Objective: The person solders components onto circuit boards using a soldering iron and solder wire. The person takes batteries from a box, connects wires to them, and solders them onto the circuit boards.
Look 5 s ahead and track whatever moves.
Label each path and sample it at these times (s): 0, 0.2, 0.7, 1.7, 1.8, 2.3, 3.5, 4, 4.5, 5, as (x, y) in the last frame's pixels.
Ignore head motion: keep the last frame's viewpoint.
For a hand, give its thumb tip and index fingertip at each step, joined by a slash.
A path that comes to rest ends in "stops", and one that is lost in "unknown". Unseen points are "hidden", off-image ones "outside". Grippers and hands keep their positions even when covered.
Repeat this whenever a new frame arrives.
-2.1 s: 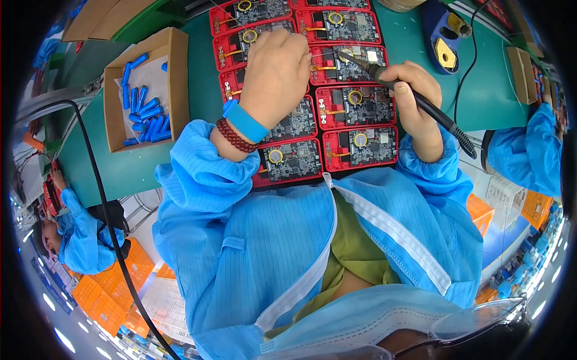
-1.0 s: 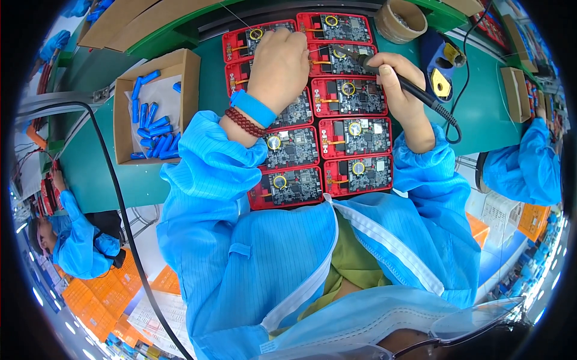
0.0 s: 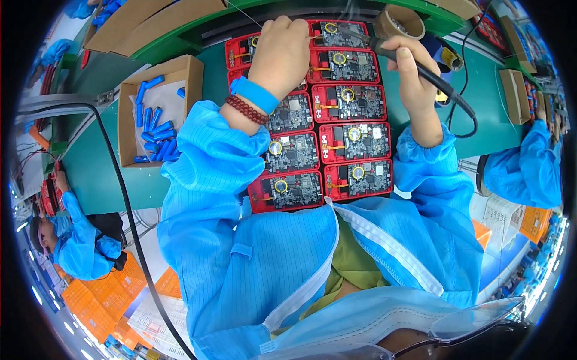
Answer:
black soldering iron: (410, 64) (400, 48) (393, 49) (398, 50) (401, 52) (380, 78) (316, 42) (316, 43) (316, 45) (337, 72)
thin silver solder wire: (260, 25) (257, 15) (264, 14) (266, 15) (267, 17) (269, 53) (239, 57) (240, 57) (242, 56) (186, 98)
left hand: (306, 37)/(302, 36) (303, 24)/(300, 22) (305, 28)/(302, 24) (311, 28)/(306, 26) (314, 30)/(308, 29) (341, 92)/(335, 86) (229, 62)/(226, 65) (230, 59)/(228, 62) (234, 57)/(230, 60) (232, 90)/(228, 95)
right hand: (396, 49)/(386, 43) (379, 32)/(370, 29) (366, 33)/(360, 31) (375, 36)/(367, 32) (381, 37)/(371, 32) (349, 82)/(348, 60) (287, 38)/(284, 38) (285, 40)/(283, 40) (286, 42)/(283, 42) (311, 64)/(305, 65)

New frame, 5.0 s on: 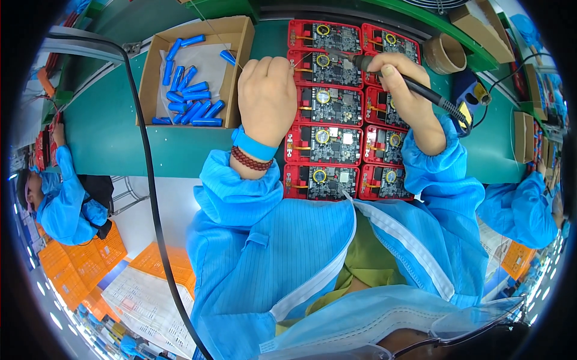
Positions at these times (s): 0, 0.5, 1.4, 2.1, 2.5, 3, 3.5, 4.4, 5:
black soldering iron: (401, 80) (393, 83) (398, 86) (394, 124) (392, 123) (390, 122) (391, 125) (391, 166) (389, 165)
thin silver solder wire: (237, 63) (244, 57) (250, 57) (243, 96) (243, 96) (247, 93) (250, 90) (242, 121) (247, 117)
left hand: (289, 67)/(285, 71) (291, 70)/(288, 72) (296, 69)/(294, 69) (290, 109)/(287, 107) (288, 107)/(287, 106) (290, 105)/(289, 104) (294, 106)/(293, 104) (293, 148)/(294, 144) (295, 144)/(296, 141)
right hand: (381, 65)/(372, 64) (368, 71)/(360, 69) (376, 75)/(367, 72) (377, 118)/(370, 114) unknown

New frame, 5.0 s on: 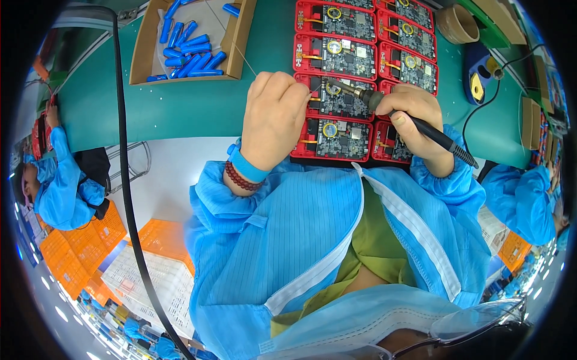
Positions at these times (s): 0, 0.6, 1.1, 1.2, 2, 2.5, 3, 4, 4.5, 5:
black soldering iron: (408, 121) (420, 148) (402, 165) (401, 166) (398, 165) (450, 151) (463, 135) (466, 142) (433, 133) (442, 135)
thin silver solder wire: (251, 68) (233, 85) (248, 100) (249, 101) (260, 91) (267, 40) outside stops
blue cylindrical battery with leads: hidden hidden hidden hidden hidden hidden hidden (266, 50) (403, 137) (364, 160)
left hand: (303, 97)/(304, 94) (295, 111)/(298, 104) (298, 141)/(304, 134) (298, 142)/(303, 134) (303, 137)/(309, 131) (298, 75)/(299, 54) (246, 68)/(242, 60) (244, 50)/(247, 33) (390, 119)/(393, 112) (390, 123)/(387, 122)
right hand: (388, 117)/(383, 111) (413, 156)/(402, 140) (389, 175)/(383, 159) (387, 172)/(382, 159) (385, 173)/(378, 158) (462, 162)/(442, 141) (481, 155)/(462, 133) (477, 157)/(456, 130) (410, 129)/(418, 111) (418, 132)/(430, 122)

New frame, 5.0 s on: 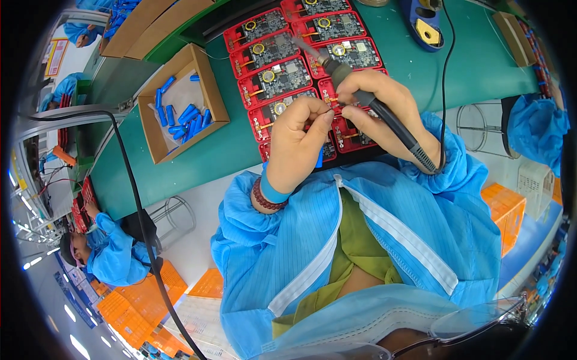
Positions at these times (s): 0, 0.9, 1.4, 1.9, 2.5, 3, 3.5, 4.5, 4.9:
black soldering iron: (368, 99) (368, 114) (362, 119) (455, 54) hidden (361, 146) (345, 141) stops
left hand: (328, 115)/(327, 115) (334, 119)/(336, 119) (333, 120)/(335, 113) (281, 102)/(282, 102) (269, 120)/(269, 121) (274, 149)/(271, 150) (275, 144)/(273, 146) stops
right hand: (346, 110)/(341, 95) (348, 117)/(342, 106) (348, 120)/(342, 105) (432, 36)/(438, 28) unknown

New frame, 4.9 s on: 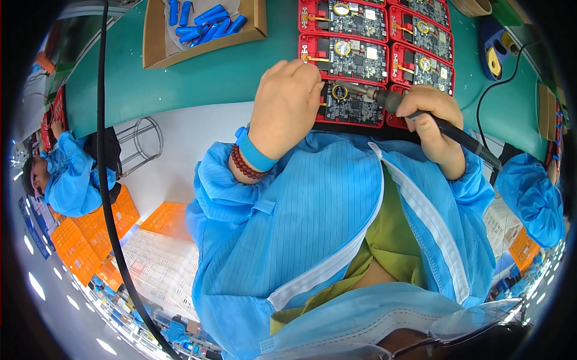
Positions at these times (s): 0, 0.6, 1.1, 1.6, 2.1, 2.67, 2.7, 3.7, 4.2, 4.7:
black soldering iron: (421, 117) (516, 98) (504, 90) (492, 95) (437, 87) (433, 90) (432, 89) hidden (534, 60) (420, 71)
blue cylindrical battery with leads: hidden hidden hidden (282, 25) (393, 84) (383, 108) (383, 108) hidden hidden hidden
left hand: (317, 83)/(313, 84) (285, 63)/(284, 64) (212, 5)/outside (259, 15)/(265, 6) (391, 72)/(393, 74) (394, 80)/(398, 75) (394, 80)/(399, 75) (311, 36)/(310, 41) (312, 41)/(309, 41) (317, 42)/(313, 42)
right hand: (413, 122)/(404, 110) (530, 148)/(517, 96) (525, 131)/(506, 88) (497, 112)/(484, 80) (407, 89)/(421, 63) (412, 86)/(426, 68) (412, 86)/(426, 69) unknown

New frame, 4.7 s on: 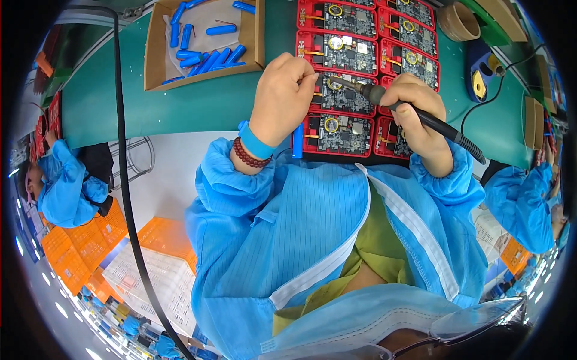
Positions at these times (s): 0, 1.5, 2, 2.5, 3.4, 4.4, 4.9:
black soldering iron: (406, 108) (406, 105) (450, 119) (473, 127) (415, 110) (431, 119) (418, 129)
blue cylindrical battery with leads: (221, 30) (221, 30) (221, 30) (272, 50) (367, 109) hidden hidden
left hand: (312, 76)/(308, 76) (314, 75)/(308, 77) (311, 72)/(310, 73) (229, 25)/(232, 18) (371, 105)/(374, 97) (381, 123)/(378, 120) (389, 120)/(393, 118)
right hand: (394, 109)/(388, 101) (394, 101)/(386, 95) (463, 130)/(441, 106) (496, 155)/(475, 121) (392, 108)/(399, 87) (409, 119)/(423, 109) (405, 126)/(413, 118)

